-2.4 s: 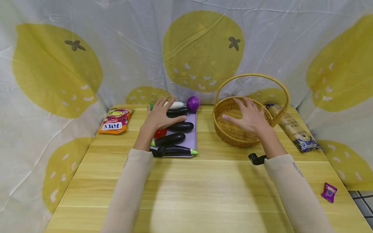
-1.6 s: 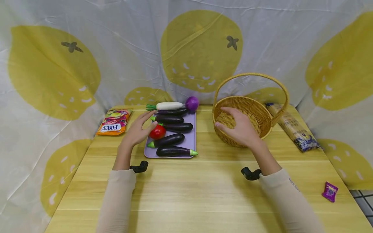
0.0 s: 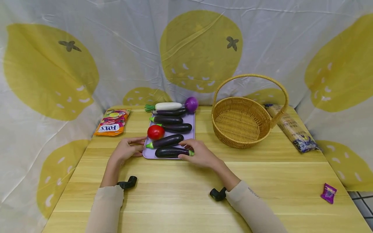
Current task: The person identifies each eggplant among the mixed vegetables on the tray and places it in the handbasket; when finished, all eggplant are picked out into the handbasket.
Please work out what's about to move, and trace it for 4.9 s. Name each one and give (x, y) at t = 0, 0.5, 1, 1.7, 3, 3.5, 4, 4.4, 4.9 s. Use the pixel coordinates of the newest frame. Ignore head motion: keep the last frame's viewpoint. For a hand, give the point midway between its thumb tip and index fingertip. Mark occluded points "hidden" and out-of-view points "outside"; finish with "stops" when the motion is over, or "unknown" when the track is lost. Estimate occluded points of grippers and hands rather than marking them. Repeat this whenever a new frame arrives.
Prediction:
dark purple eggplant: (174, 153) (173, 152) (173, 152) (175, 149) (230, 113) (239, 109) (237, 111) (238, 113) (238, 115)
right hand: (175, 151) (172, 152) (169, 152) (171, 148) (226, 113) (235, 109) stops

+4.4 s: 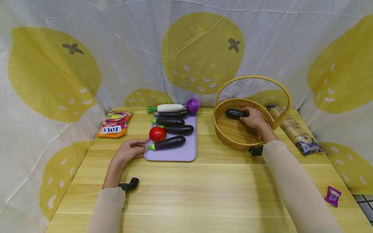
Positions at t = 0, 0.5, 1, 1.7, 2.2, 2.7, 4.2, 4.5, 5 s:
right hand: (237, 114) (238, 111) (235, 111) (208, 125) (187, 136) (179, 139) (169, 142) (170, 142) (176, 141)

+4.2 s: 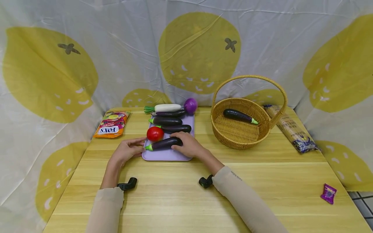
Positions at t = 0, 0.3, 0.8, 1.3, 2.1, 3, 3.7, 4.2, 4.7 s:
dark purple eggplant: (166, 144) (167, 143) (172, 141) (190, 131) (223, 121) (236, 119) stops
right hand: (167, 142) (167, 142) (174, 140) (193, 132) (226, 122) (238, 121) (238, 120) (234, 119) (219, 122)

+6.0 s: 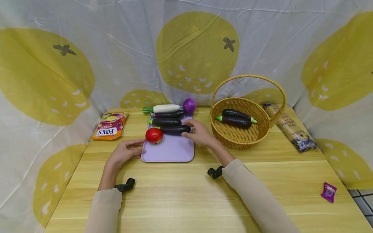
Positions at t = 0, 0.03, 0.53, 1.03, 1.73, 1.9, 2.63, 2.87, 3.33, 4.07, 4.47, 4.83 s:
dark purple eggplant: (174, 129) (174, 129) (174, 130) (173, 130) (173, 128) (175, 127) (193, 122) (204, 120) (225, 119) (236, 122) (234, 125) (234, 127)
right hand: (179, 129) (179, 129) (177, 128) (175, 129) (177, 128) (178, 128) (196, 123) (206, 121) (226, 119) (237, 124) (235, 126) (235, 127)

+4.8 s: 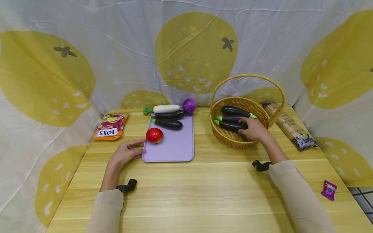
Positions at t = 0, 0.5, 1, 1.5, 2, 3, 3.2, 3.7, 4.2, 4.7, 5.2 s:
dark purple eggplant: (168, 124) (168, 124) (168, 124) (168, 124) (168, 124) (168, 124) (168, 124) (168, 122) (169, 122) (171, 123) (180, 119)
right hand: (235, 126) (234, 124) (224, 121) (207, 123) (185, 124) (176, 126) (175, 125) (172, 123) (172, 122) (174, 123) (183, 119)

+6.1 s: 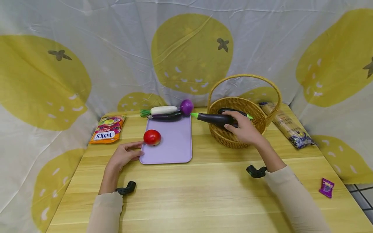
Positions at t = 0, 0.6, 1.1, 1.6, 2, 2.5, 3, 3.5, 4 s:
dark purple eggplant: (216, 119) (232, 123) (231, 127) (231, 130) (230, 135) stops
right hand: (220, 120) (238, 124) (237, 129) (235, 132) (234, 131) (226, 127) (206, 123) (182, 123) (173, 118)

